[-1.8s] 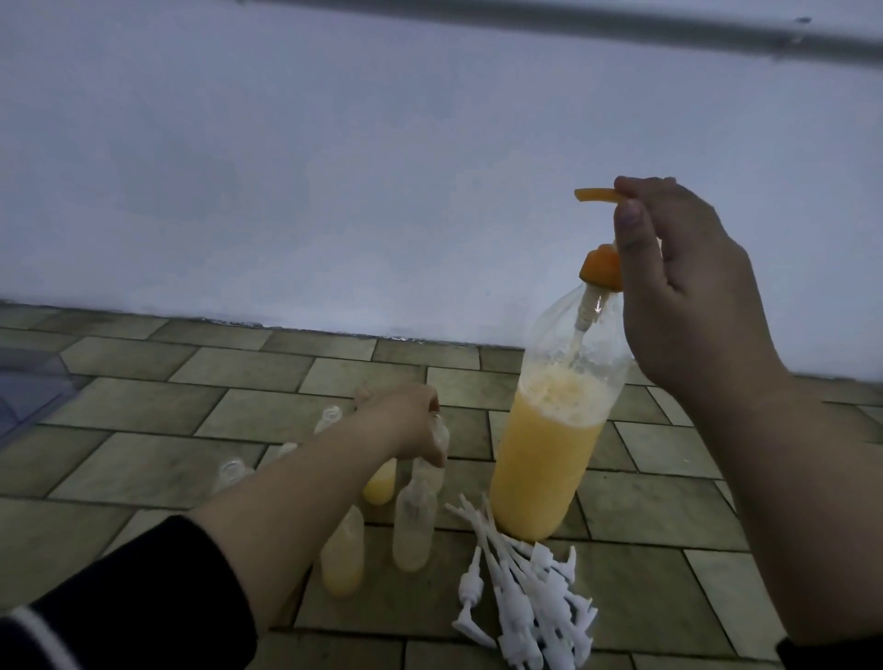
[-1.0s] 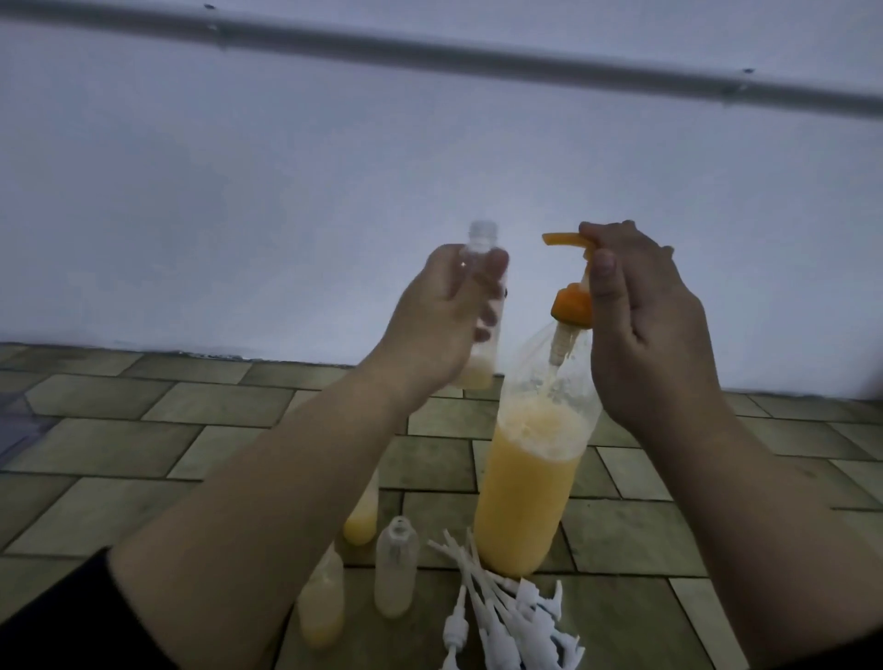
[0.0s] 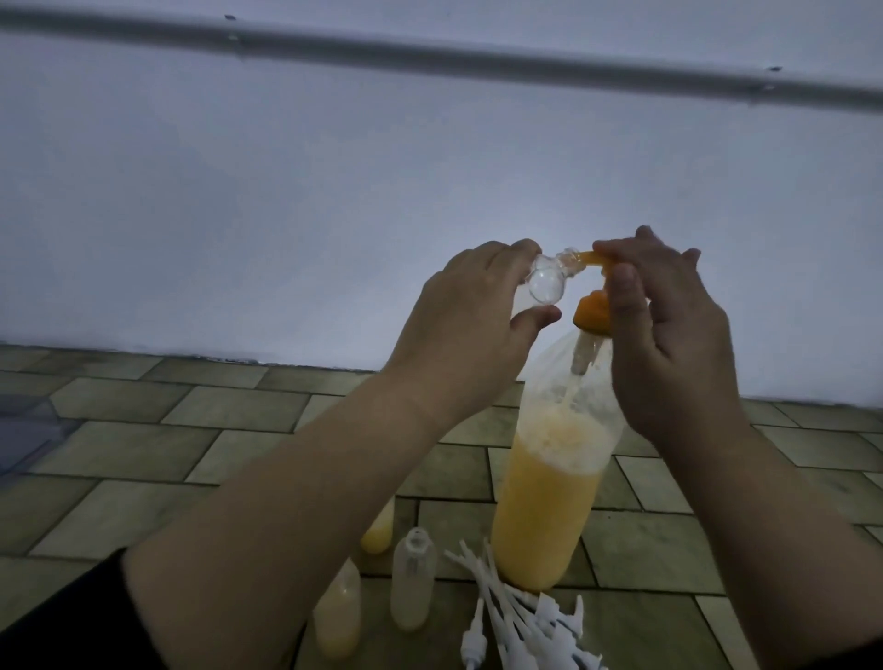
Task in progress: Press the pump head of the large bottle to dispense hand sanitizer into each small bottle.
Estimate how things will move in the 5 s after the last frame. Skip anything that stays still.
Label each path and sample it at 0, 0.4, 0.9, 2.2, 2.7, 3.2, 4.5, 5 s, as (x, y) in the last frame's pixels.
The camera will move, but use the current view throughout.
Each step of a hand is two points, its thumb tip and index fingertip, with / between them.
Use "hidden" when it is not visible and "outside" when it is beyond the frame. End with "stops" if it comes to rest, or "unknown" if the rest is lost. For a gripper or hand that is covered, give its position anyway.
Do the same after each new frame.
orange pump head: (599, 260) (602, 266) (624, 256) (624, 260) (636, 270) (622, 282) (613, 251) (613, 252)
small clear bottle: (545, 280) (545, 295) (567, 285) (577, 291) (583, 307) (573, 330) (448, 505) (447, 512)
left hand: (558, 297)/(541, 234) (564, 309)/(543, 242) (578, 305)/(558, 233) (583, 305)/(565, 238) (603, 317)/(584, 248) (593, 328)/(571, 267) (456, 497)/(454, 464) (465, 473)/(458, 436)
right hand: (627, 262)/(594, 242) (639, 269)/(603, 246) (660, 261)/(619, 241) (656, 271)/(623, 244) (672, 288)/(635, 258) (655, 300)/(624, 270) (629, 264)/(614, 232) (631, 262)/(612, 234)

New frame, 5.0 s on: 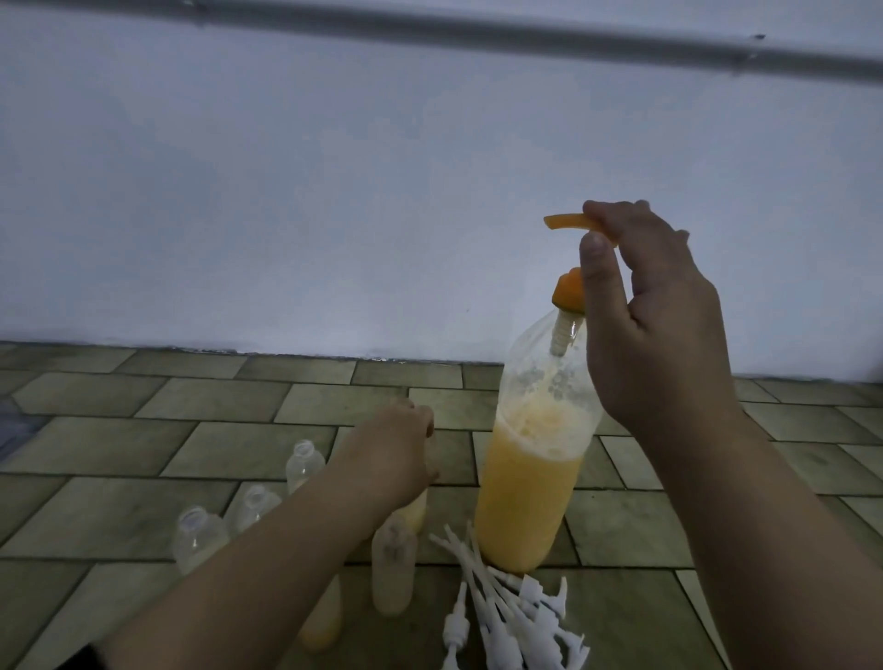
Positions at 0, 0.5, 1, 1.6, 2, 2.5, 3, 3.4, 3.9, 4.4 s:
small clear bottle: (393, 566) (403, 560) (412, 553) (408, 359) (485, 279) (502, 266) (514, 266) stops
left hand: (444, 458)/(437, 421) (423, 526)/(426, 487) (433, 529)/(433, 476) (433, 283)/(437, 292) (521, 304)/(490, 232) (531, 284)/(510, 207) (539, 287)/(523, 213) (530, 283)/(515, 212) (536, 285)/(523, 204) (533, 289)/(520, 212)
right hand: (603, 233)/(586, 205) (603, 235)/(587, 204) (601, 236)/(586, 208) (608, 232)/(584, 206) (603, 234)/(579, 207) (591, 241)/(577, 212) (600, 240)/(585, 216) (581, 237)/(579, 210) (605, 237)/(590, 210) (597, 246)/(586, 219)

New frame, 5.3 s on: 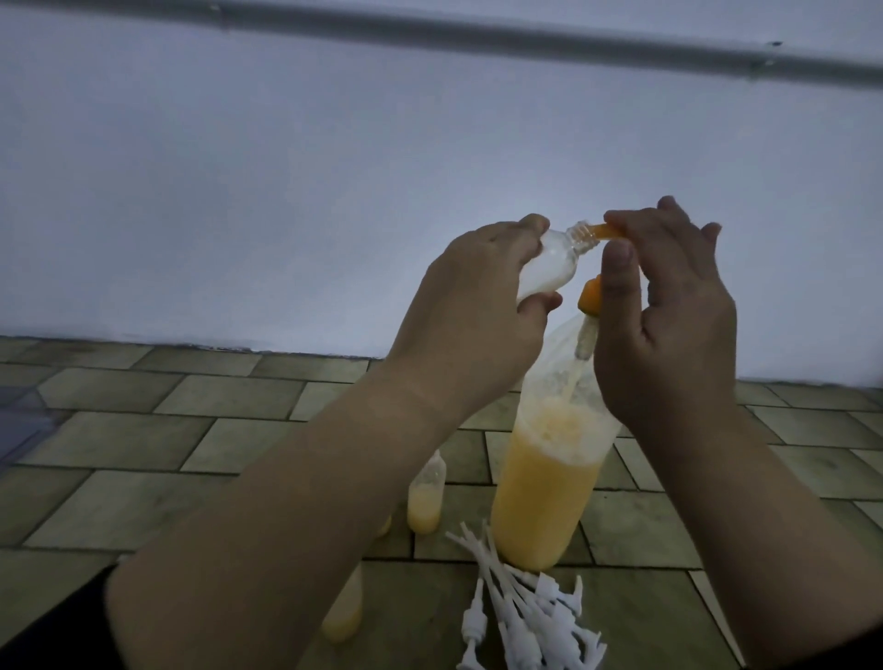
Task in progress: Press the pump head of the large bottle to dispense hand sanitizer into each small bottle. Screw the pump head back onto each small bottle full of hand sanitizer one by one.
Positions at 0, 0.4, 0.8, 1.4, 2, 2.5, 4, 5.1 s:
orange pump head: (610, 232) (614, 237) (603, 248) (615, 233) (618, 246) (614, 257) (623, 235) (623, 235)
small clear bottle: (545, 265) (546, 267) (540, 280) (549, 270) (553, 285) (552, 292) (440, 535) (414, 569)
left hand: (559, 285)/(547, 207) (557, 291)/(551, 210) (553, 298)/(543, 223) (562, 292)/(552, 215) (568, 306)/(555, 230) (565, 310)/(553, 231) (467, 529)/(462, 486) (216, 634)/(179, 551)
right hand: (634, 237)/(611, 215) (636, 249)/(614, 222) (630, 254)/(606, 235) (645, 238)/(615, 221) (647, 260)/(625, 234) (637, 269)/(617, 245) (664, 500)/(654, 432) outside/(548, 642)

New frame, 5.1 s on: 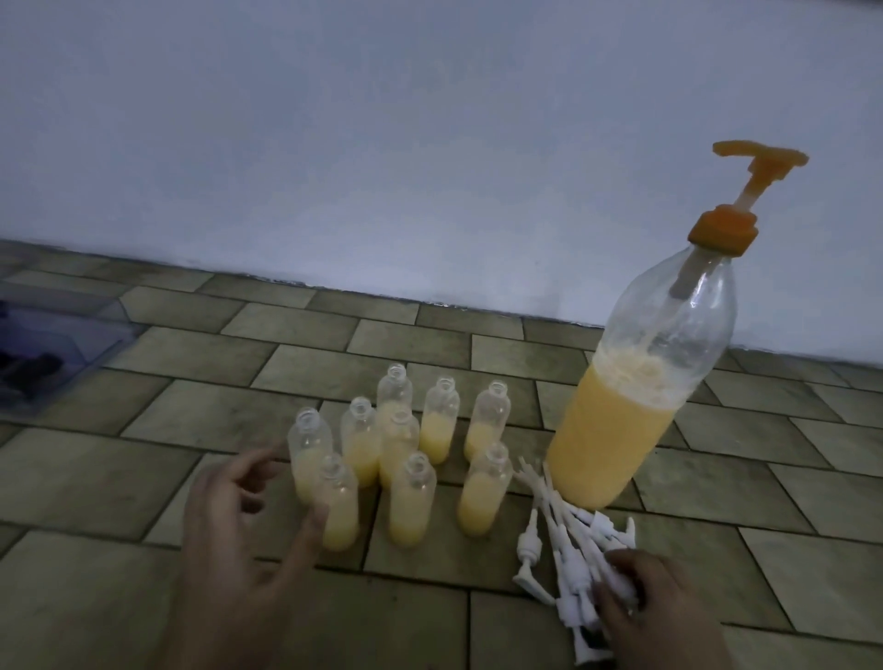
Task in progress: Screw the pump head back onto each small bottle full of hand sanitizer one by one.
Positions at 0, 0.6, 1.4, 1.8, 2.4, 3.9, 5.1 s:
small clear bottle: (335, 503) (333, 498) (395, 423) (411, 423) (455, 412) (442, 405) (374, 509)
white pump head with tube: (613, 577) (633, 522) (676, 359) (694, 344) (495, 343) (475, 304) (367, 470)
left hand: (328, 513)/(296, 438) (371, 518)/(342, 473) (428, 457)/(409, 379) (445, 460)/(434, 378) (490, 496)/(451, 378) (492, 423)/(464, 355) (394, 529)/(367, 483)
right hand: (596, 619)/(600, 571) (620, 531)/(611, 509) (686, 351)/(664, 311) (703, 410)/(673, 362) (511, 324)/(497, 284) (483, 316)/(466, 294) (554, 588)/(584, 591)

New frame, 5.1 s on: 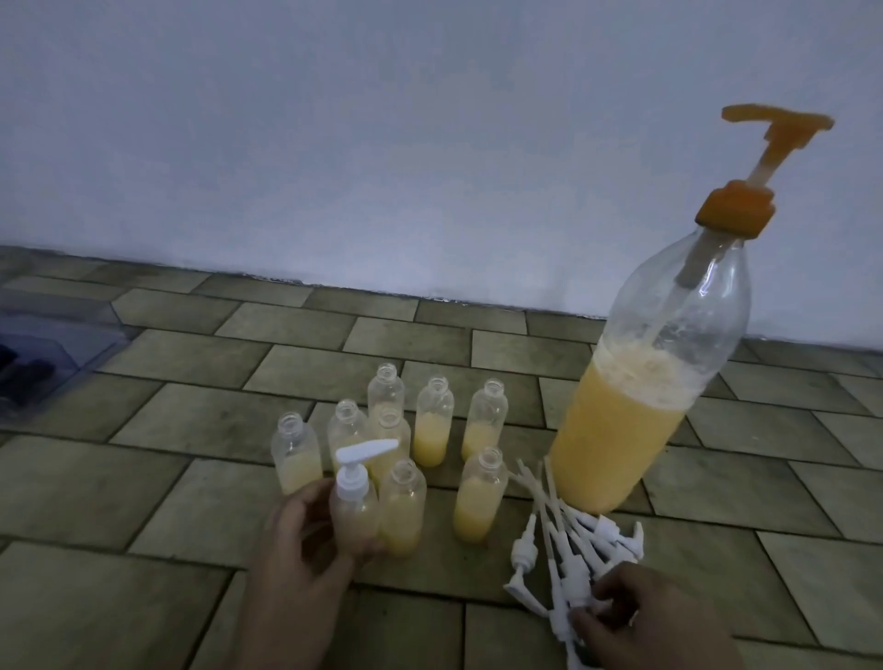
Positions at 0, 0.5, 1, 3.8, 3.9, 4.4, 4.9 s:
small clear bottle: (297, 455) (297, 462) (286, 462) hidden hidden (375, 372) (400, 389)
white pump head with tube: (577, 580) hidden hidden hidden hidden (443, 289) (473, 292)
left hand: (383, 540)/(352, 492) (310, 495)/(294, 446) (306, 477)/(294, 453) unknown

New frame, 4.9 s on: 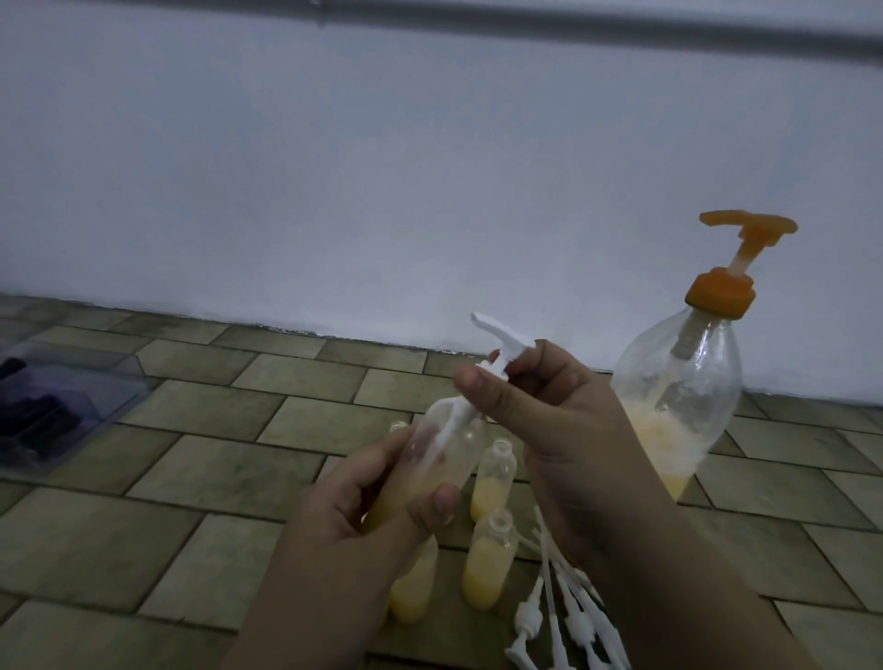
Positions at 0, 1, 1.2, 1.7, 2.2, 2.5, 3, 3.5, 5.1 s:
small clear bottle: (425, 470) (437, 485) (438, 490) (442, 497) (448, 475) (367, 373) (270, 500) (312, 572) (317, 579)
small clear bottle: (360, 491) (360, 491) (360, 491) (360, 491) (360, 491) (360, 491) (360, 491) (360, 491) (331, 464)
white pump head with tube: (487, 374) (474, 378) (479, 380) (480, 387) (492, 376) (389, 263) (279, 429) (310, 520) (313, 528)
white pump head with tube: (557, 649) (557, 649) (557, 649) (557, 649) (557, 649) (557, 649) (557, 649) (557, 649) (650, 542)
left hand: (459, 530)/(439, 420) (477, 544)/(463, 440) (477, 525)/(468, 440) (487, 534)/(476, 454) (493, 480)/(480, 416) (406, 386)/(392, 340) (291, 500)/(274, 466) (333, 569)/(318, 520) (363, 490)/(348, 465)
right hand: (466, 391)/(478, 383) (484, 372)/(464, 360) (465, 393)/(486, 374) (483, 395)/(465, 375) (494, 390)/(477, 373) (614, 357)/(564, 289) (690, 577)/(658, 486) (693, 622)/(650, 531) (639, 562)/(641, 540)

